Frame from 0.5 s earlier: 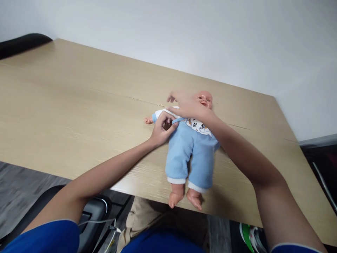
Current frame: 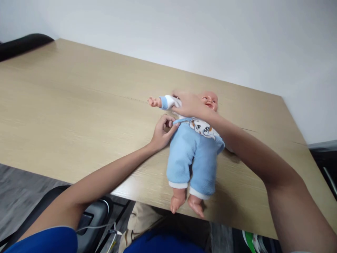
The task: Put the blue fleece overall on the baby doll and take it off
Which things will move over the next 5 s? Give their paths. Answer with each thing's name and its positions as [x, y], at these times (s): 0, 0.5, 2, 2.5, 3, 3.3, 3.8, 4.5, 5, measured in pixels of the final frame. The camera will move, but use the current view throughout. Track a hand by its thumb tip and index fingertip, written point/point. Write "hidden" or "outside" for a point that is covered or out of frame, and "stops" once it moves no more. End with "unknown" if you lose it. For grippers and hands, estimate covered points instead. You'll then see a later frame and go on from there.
left hand: [180, 123]/[175, 124] [170, 120]/[168, 120] [186, 109]/[181, 110] [184, 112]/[184, 111] [187, 108]/[185, 110] [184, 111]/[182, 107] [167, 124]/[172, 112] [181, 123]/[182, 111] [221, 131]/[221, 128]
right hand: [173, 109]/[172, 104] [182, 115]/[177, 112] [192, 116]/[196, 118] [194, 115]/[197, 117] [196, 115]/[200, 116] [196, 116]/[199, 117] [199, 118]/[204, 122] [219, 132]/[223, 127] [235, 149]/[243, 142]

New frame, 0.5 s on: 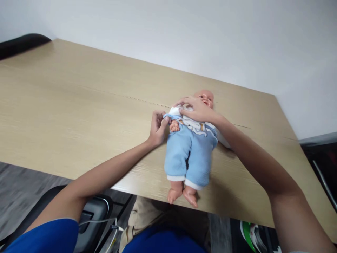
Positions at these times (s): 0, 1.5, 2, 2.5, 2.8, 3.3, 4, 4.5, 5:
left hand: [168, 117]/[166, 117] [183, 107]/[179, 108] [181, 110]/[182, 109] [184, 106]/[183, 109] [182, 109]/[179, 106] [165, 122]/[170, 111] [179, 120]/[179, 108] [216, 128]/[217, 125] [223, 130]/[223, 128]
right hand: [179, 112]/[175, 110] [189, 113]/[192, 115] [191, 112]/[194, 114] [193, 112]/[197, 114] [192, 113]/[196, 115] [196, 116]/[201, 119] [215, 129]/[219, 124] [231, 145]/[238, 138] [220, 128]/[227, 115]

